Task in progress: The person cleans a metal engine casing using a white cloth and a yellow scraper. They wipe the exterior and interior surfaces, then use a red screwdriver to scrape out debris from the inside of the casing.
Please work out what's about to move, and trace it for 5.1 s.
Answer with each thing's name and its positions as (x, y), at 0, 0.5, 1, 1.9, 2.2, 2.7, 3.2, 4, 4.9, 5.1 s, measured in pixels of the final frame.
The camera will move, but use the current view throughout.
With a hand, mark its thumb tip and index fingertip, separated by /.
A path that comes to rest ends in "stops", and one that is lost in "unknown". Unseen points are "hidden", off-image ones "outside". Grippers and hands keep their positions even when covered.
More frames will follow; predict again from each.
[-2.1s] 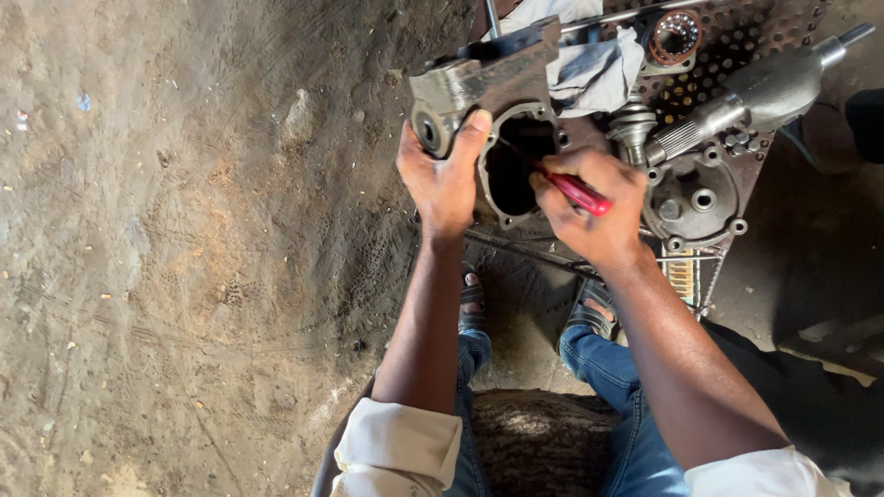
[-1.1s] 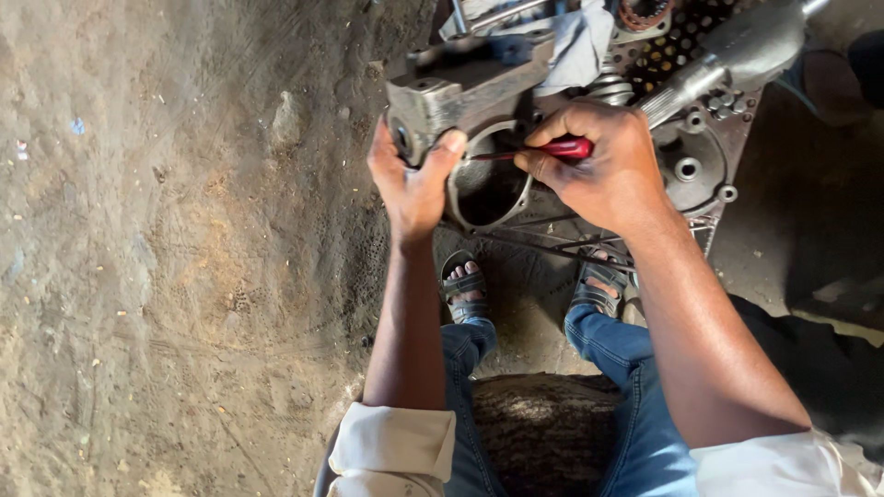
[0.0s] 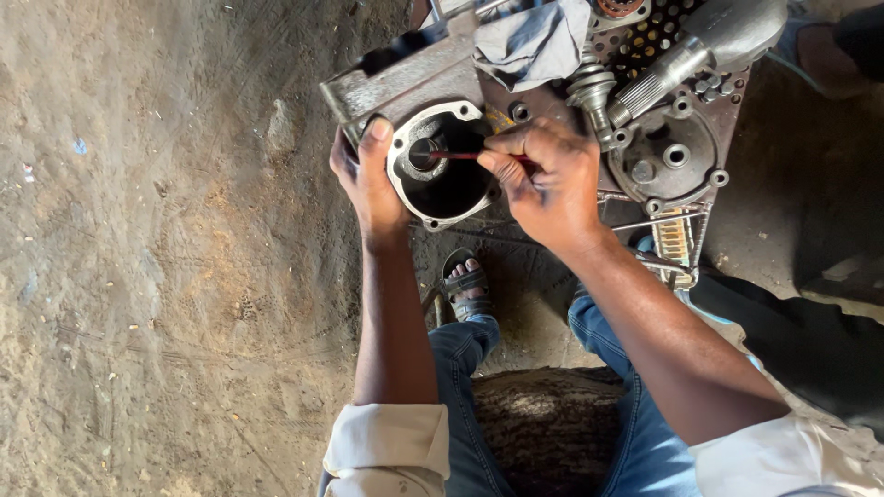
metal engine casing: (418, 121) (418, 114) (419, 117) (431, 122) (432, 122) (437, 130) (446, 127) (435, 127) (423, 119) (430, 122)
red screwdriver: (477, 156) (452, 162) (448, 161) (467, 169) (472, 180) (488, 167) (481, 170) (482, 161) (467, 156) (469, 162)
left hand: (377, 122)/(384, 115) (375, 115)/(384, 123) (382, 122)/(381, 116) (400, 124)/(392, 111) (401, 126)/(392, 111) (413, 134)/(402, 119) (426, 143)/(403, 110) (407, 143)/(396, 114) (394, 134)/(389, 127) (397, 131)/(390, 134)
right hand: (487, 151)/(496, 148) (462, 168)/(473, 155) (472, 175)/(467, 164) (484, 182)/(483, 170) (483, 186)/(498, 194) (502, 173)/(498, 158) (523, 182)/(495, 169) (496, 158)/(490, 145) (479, 165)/(485, 153) (490, 162)/(492, 163)

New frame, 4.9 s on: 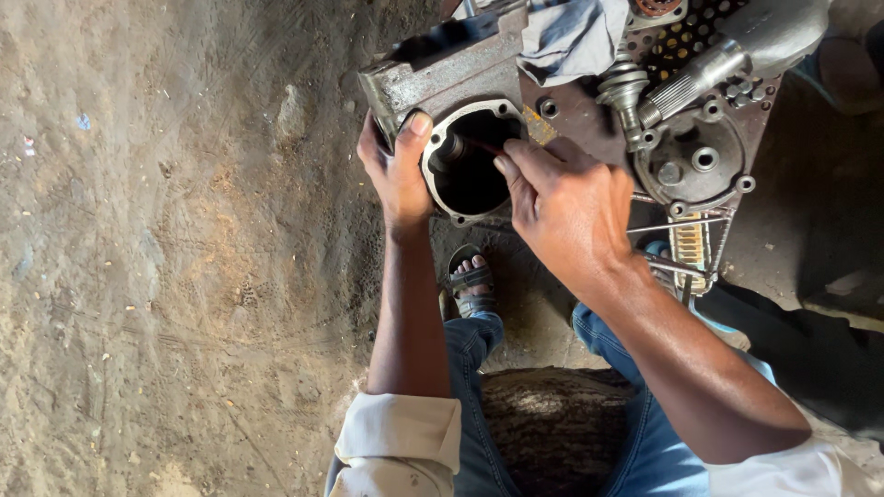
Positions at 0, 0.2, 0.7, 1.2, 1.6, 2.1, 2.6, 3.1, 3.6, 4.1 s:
red screwdriver: (495, 150) (496, 156) (499, 160) (511, 169) (514, 167) (510, 156) (501, 155) (502, 181) (520, 174) (651, 121)
left hand: (419, 124)/(413, 117) (423, 122)/(412, 125) (426, 123)/(420, 109) (428, 130)/(419, 115) (428, 129)/(419, 116) (426, 128)/(417, 111) (429, 129)/(419, 108) (431, 128)/(421, 103) (431, 137)/(419, 106) (425, 134)/(415, 113)
right hand: (507, 160)/(513, 148) (517, 158)/(518, 158) (513, 166)/(521, 166) (520, 162)/(532, 170) (527, 161)/(536, 179) (527, 168)/(521, 152) (525, 177)/(517, 163) (505, 201)/(493, 193) (506, 184)/(502, 173) (653, 116)/(654, 94)

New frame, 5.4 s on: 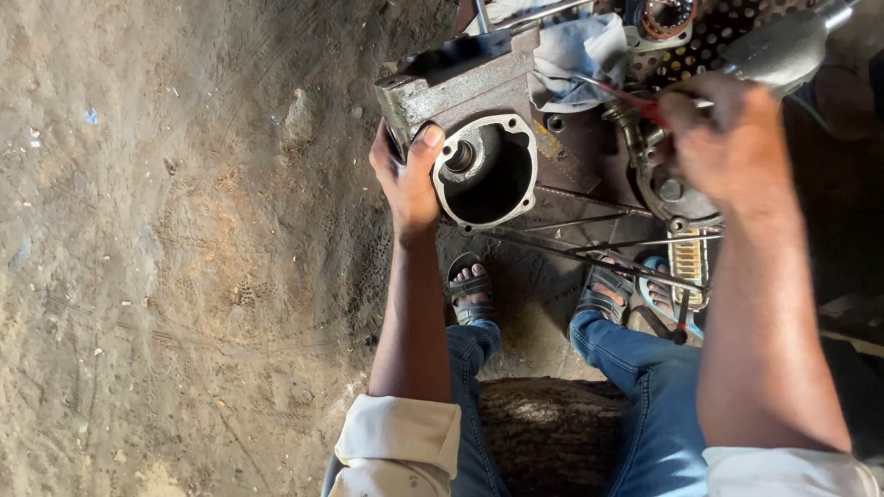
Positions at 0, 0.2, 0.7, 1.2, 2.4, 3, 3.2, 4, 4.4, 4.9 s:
metal engine casing: (463, 124) (464, 124) (467, 126) (468, 125) (461, 115) (449, 116) (447, 116) stops
red screwdriver: (644, 106) (678, 102) (561, 141) stops
left hand: (433, 134)/(426, 127) (434, 132)/(425, 135) (436, 136)/(426, 135) (439, 136)/(427, 140) (427, 120)/(401, 110) (413, 128)/(409, 147) (411, 130)/(410, 135) (412, 133)/(410, 124) (409, 136)/(409, 122) (406, 139)/(405, 151)
right hand: (673, 102)/(666, 100) (709, 100)/(700, 97) (586, 154)/(582, 132) (569, 159)/(573, 144) (719, 96)/(723, 87) (680, 95)/(677, 75) (712, 102)/(717, 78) (741, 401)/(748, 358) (716, 387)/(723, 320) (546, 156)/(559, 102)

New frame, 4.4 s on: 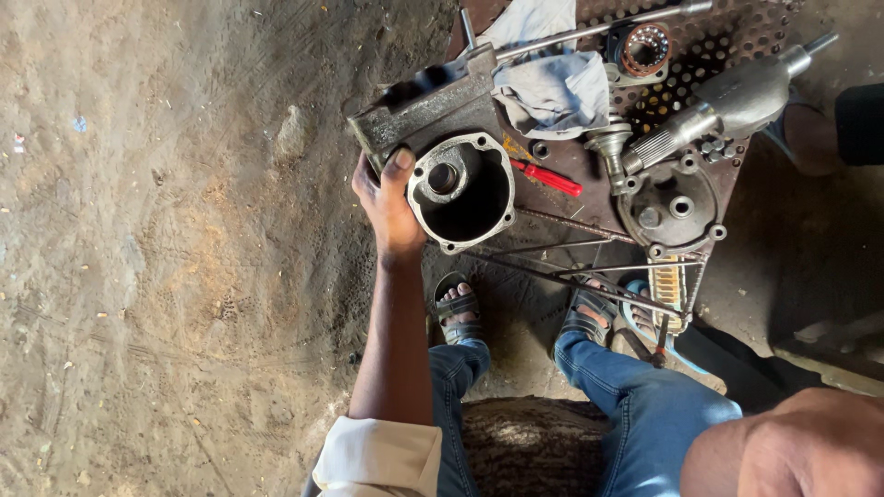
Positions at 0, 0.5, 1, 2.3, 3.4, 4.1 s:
metal engine casing: (435, 144) (433, 139) (422, 164) (461, 138) (517, 164) (520, 175)
left hand: (402, 155)/(402, 141) (398, 158)/(398, 169) (376, 178)/(369, 142) (425, 202)/(418, 166) (412, 166)/(471, 140) (416, 204)/(451, 144)
right hand: (697, 420)/(703, 355) (536, 180)/(549, 127) (466, 223)/(476, 156) (551, 163)/(534, 106) (556, 151)/(554, 142) (627, 149)/(644, 41)

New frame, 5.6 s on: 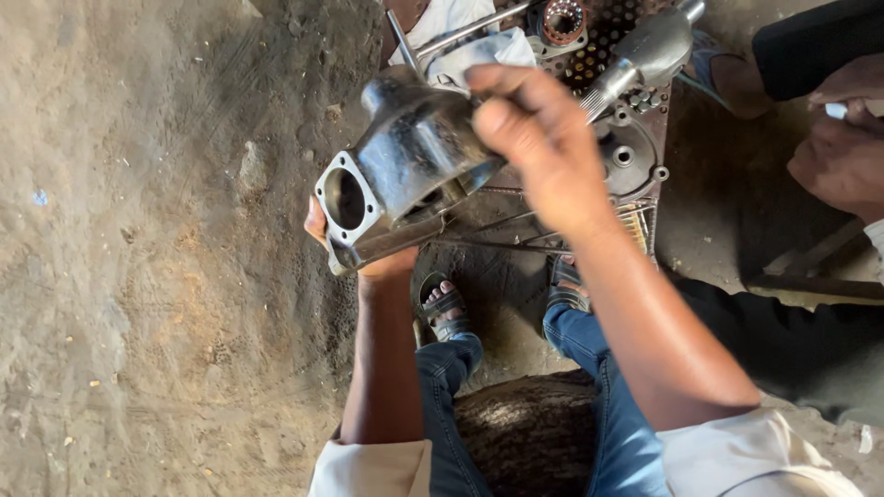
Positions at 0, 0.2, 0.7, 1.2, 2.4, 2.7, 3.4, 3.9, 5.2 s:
metal engine casing: (407, 166) (399, 170) (424, 170) (431, 172) (430, 163) (428, 161) (455, 205) (457, 206) (468, 207)
copper-coloured ball bearing ring: (562, 21) (562, 21) (562, 21) (560, 8) (390, 194) (391, 193) (412, 222) hidden (421, 216)
left hand: (331, 202)/(375, 164) (311, 206)/(353, 167) (319, 207)/(360, 178) (323, 206)/(365, 181) (332, 207)/(372, 179) (338, 207)/(375, 176) (377, 224)/(379, 174) (371, 229)/(375, 169) (354, 206)/(395, 169)
right hand: (496, 119)/(490, 89) (649, 40)/(647, 28) (583, 57)/(583, 30) (585, 4)/(580, 13) (474, 251)/(459, 213) (536, 160)/(529, 146) (534, 141)/(486, 144) (531, 148)/(488, 141) (551, 154)/(519, 148)

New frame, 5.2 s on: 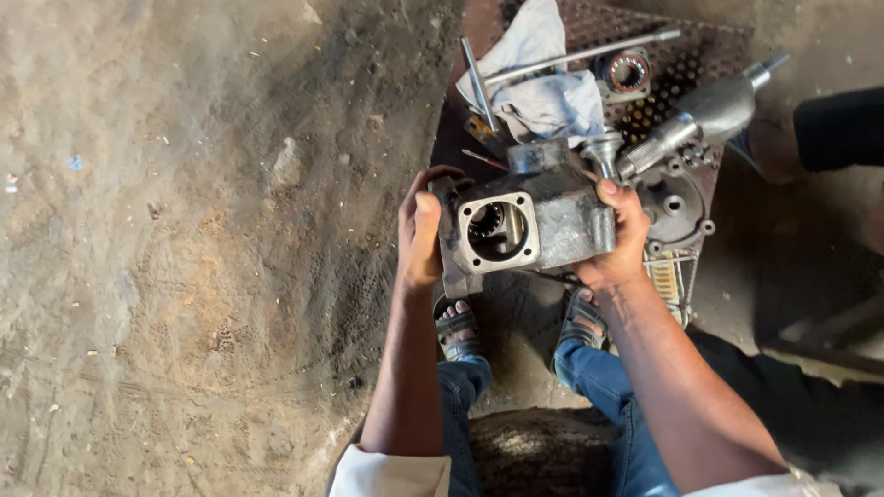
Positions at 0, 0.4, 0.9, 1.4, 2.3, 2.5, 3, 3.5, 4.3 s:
metal engine casing: (525, 221) (543, 214) (516, 197) (526, 199) (528, 188) (515, 213) (515, 212) (524, 209) (519, 215)
copper-coloured ball bearing ring: (486, 221) (504, 215) (482, 197) (494, 204) (489, 202) (484, 225) (484, 234) (492, 232) (491, 232)
left hand: (430, 200)/(460, 173) (449, 214)/(452, 163) (414, 194)/(457, 169) (443, 202)/(475, 181) (452, 207)/(456, 178) (447, 228)/(435, 202) (443, 238)/(444, 238) (453, 239)/(452, 228) (456, 239)/(438, 220)
right hand: (611, 185)/(575, 174) (634, 176)/(601, 168) (608, 180)/(566, 158) (610, 170)/(574, 155) (616, 180)/(585, 151) (594, 186)/(571, 153) (581, 177)/(557, 152) (589, 173)/(563, 150) (563, 183)/(554, 158)

